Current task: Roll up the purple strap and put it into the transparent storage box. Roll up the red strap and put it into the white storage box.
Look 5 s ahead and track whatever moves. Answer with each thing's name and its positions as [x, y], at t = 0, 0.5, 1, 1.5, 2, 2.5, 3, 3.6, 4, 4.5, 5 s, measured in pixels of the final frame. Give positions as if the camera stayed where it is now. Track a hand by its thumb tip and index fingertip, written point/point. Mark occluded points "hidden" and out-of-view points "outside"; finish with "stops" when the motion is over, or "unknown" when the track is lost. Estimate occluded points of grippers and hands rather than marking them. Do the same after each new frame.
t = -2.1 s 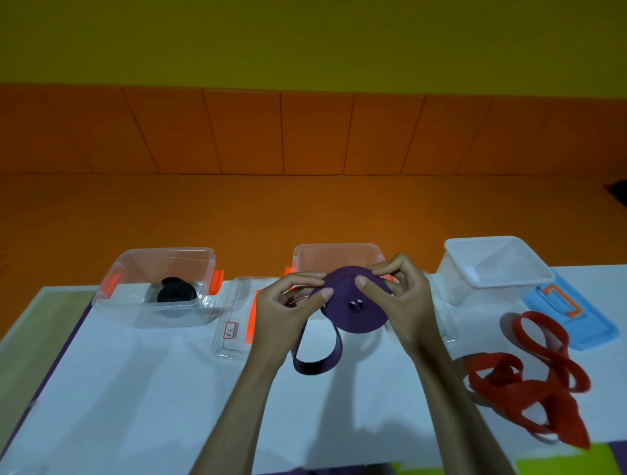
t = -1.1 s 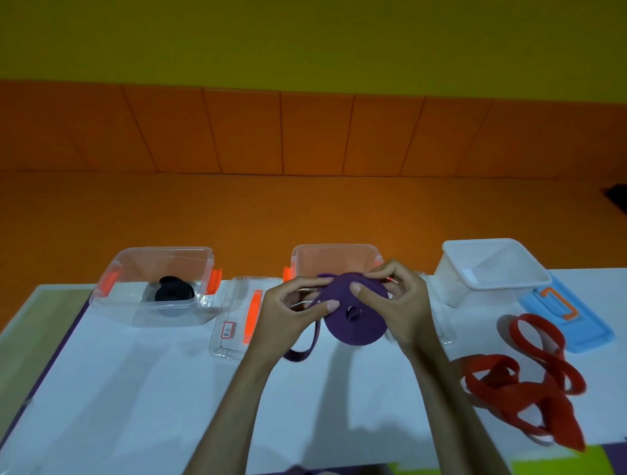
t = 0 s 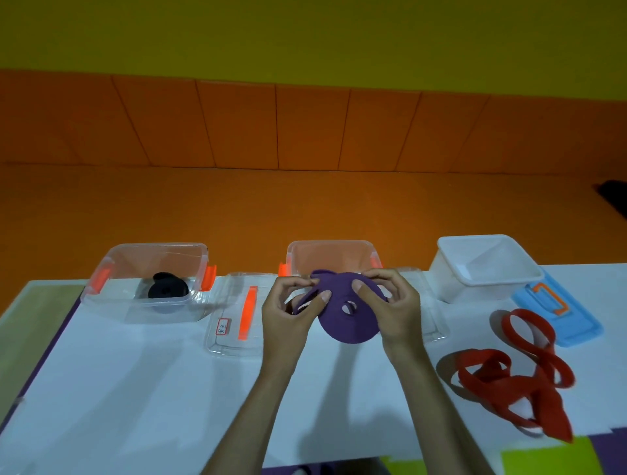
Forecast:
purple strap: [348, 308] [346, 284] [334, 277] [330, 286] [326, 282] stops
red strap: [519, 383] [519, 383] [519, 383] [519, 383] [519, 383] [519, 383] [525, 391] [547, 375] [566, 352] [595, 352] [606, 338]
left hand: [326, 295]/[312, 285] [330, 278]/[316, 269] [327, 263]/[322, 262] [322, 270]/[315, 269] [364, 293]/[363, 283] [454, 335]/[454, 330] [509, 367]/[512, 354] [581, 307]/[532, 297] [566, 274]/[567, 272] [613, 279]/[588, 250] [621, 261]/[614, 257]
right hand: [354, 283]/[365, 273] [361, 272]/[367, 272] [350, 276]/[351, 275] [345, 283]/[345, 285] [406, 287]/[402, 283] [517, 348]/[510, 337] [534, 349]/[538, 340] [569, 334]/[569, 325] [600, 292]/[602, 284] outside/[622, 249] outside

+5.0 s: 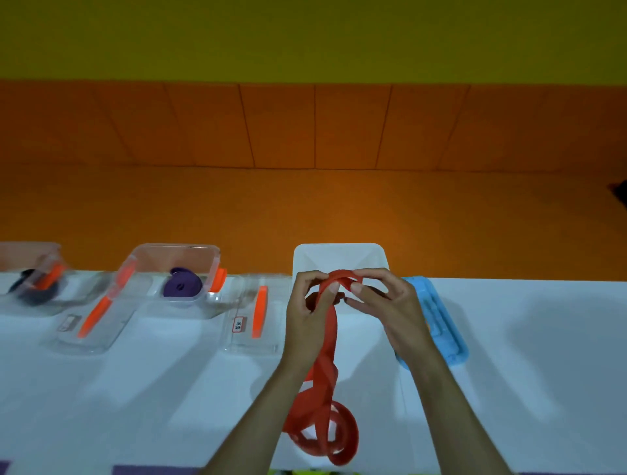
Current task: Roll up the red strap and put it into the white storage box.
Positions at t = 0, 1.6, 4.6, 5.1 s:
red strap: [324, 367] [339, 348] [359, 257] [358, 261]
left hand: [335, 283]/[330, 277] [343, 292]/[335, 282] [356, 264]/[349, 239] [356, 268]/[350, 243]
right hand: [351, 286]/[354, 277] [360, 288]/[361, 277] [375, 259]/[388, 254] [370, 268]/[386, 262]

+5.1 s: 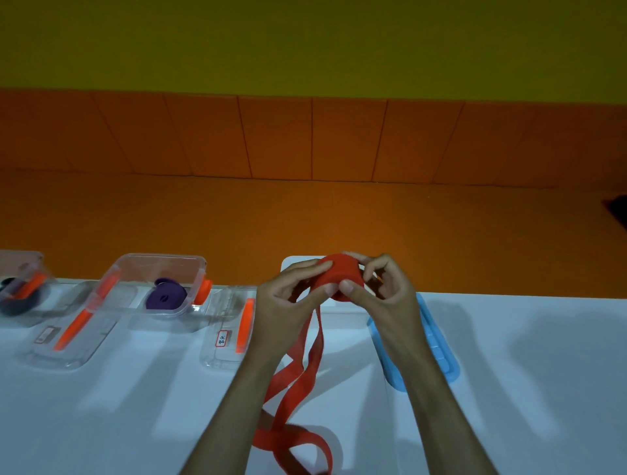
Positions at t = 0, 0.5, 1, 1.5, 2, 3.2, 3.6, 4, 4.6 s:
red strap: [339, 276] [342, 280] [343, 287] [341, 291] [339, 294] [350, 291] [354, 289] [350, 292] [342, 288]
left hand: [331, 285]/[325, 259] [338, 294]/[330, 262] [340, 294]/[328, 267] [336, 306]/[326, 272] [332, 306]/[318, 276] [340, 293]/[342, 268] [344, 294]/[338, 270] [345, 299]/[336, 272] [341, 291]/[325, 257]
right hand: [345, 285]/[363, 279] [354, 280]/[365, 282] [345, 289]/[363, 276] [349, 292]/[363, 274] [348, 299]/[365, 297] [354, 291]/[376, 290] [363, 286]/[380, 280] [354, 282]/[376, 278] [354, 288]/[363, 274]

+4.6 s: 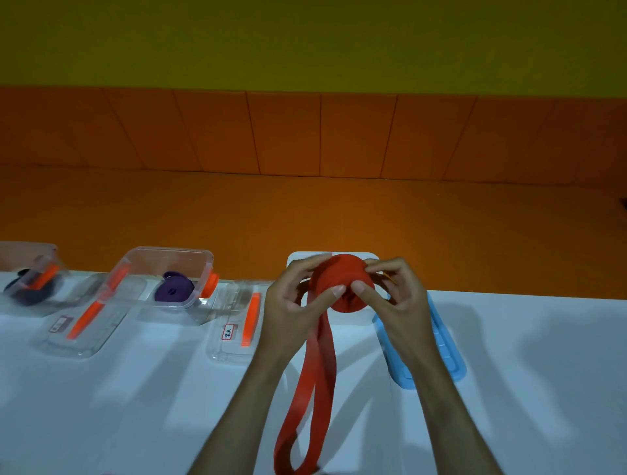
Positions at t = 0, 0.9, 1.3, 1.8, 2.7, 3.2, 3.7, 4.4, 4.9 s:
red strap: [345, 283] [355, 284] [356, 279] [352, 286] [326, 284] [308, 287] [284, 300] [285, 299] [297, 295]
left hand: [344, 285]/[328, 251] [347, 292]/[341, 260] [347, 287]/[335, 254] [341, 286]/[333, 264] [314, 284]/[303, 257] [293, 290]/[285, 260] [276, 301]/[273, 271] [268, 308]/[262, 272] [288, 296]/[276, 264]
right hand: [357, 283]/[366, 269] [363, 286]/[378, 268] [371, 278]/[389, 275] [360, 282]/[379, 269] [344, 284]/[362, 278] [334, 283]/[350, 281] [301, 292]/[308, 276] [310, 293]/[325, 297] [322, 292]/[339, 283]

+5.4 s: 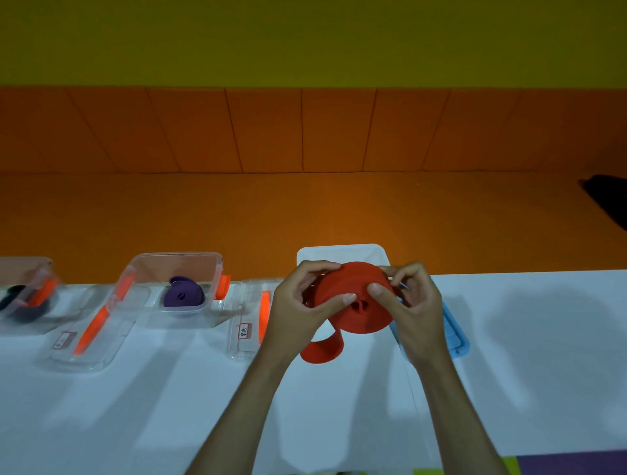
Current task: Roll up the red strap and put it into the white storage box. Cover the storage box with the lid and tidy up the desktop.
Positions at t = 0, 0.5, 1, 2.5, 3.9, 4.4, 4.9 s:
red strap: [358, 298] [355, 306] [326, 336] [349, 271] [343, 282] stops
blue lid with orange handle: [448, 325] [448, 325] [448, 325] [448, 325] [448, 325] [418, 286] [386, 244]
left hand: [353, 296]/[337, 263] [336, 312]/[323, 281] [308, 318]/[304, 308] [339, 265]/[334, 261] [333, 270]/[335, 263] [318, 296]/[297, 277] [303, 273]/[304, 271]
right hand: [369, 286]/[389, 283] [359, 281]/[366, 266] [330, 305]/[333, 298] [361, 267]/[364, 271] [408, 264]/[404, 257] unknown

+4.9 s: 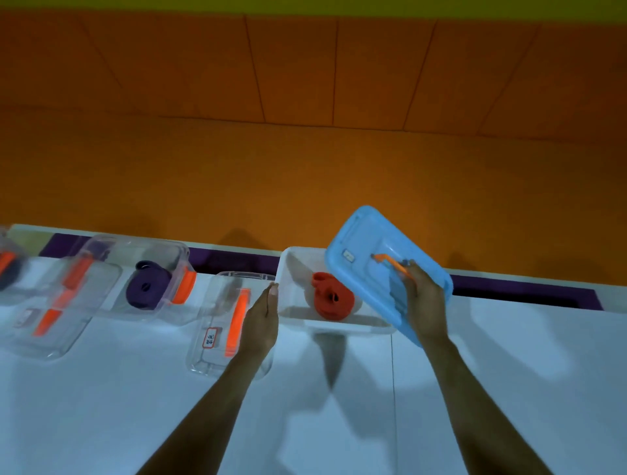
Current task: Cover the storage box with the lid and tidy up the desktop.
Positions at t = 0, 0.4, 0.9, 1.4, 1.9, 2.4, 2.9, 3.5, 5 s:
blue lid with orange handle: [388, 271] [335, 287] [334, 290] [341, 289] stops
clear lid with orange handle: [234, 323] [234, 323] [234, 323] [234, 323] [234, 323] [221, 328] [170, 312] [108, 276] [72, 275]
left hand: [272, 292]/[278, 284] [278, 282]/[278, 277] [276, 286]/[276, 278] [239, 307]/[234, 288] [108, 312]/[112, 288] [75, 331]/[77, 301] [68, 334]/[87, 310] [71, 266]/[86, 257] outside
right hand: [406, 269]/[393, 266] [344, 289]/[338, 280] [389, 288]/[387, 272] [353, 310]/[351, 294] [233, 331]/[251, 322] [209, 333]/[227, 340] [170, 327]/[170, 337] [127, 284]/[134, 267] [32, 305]/[27, 296]

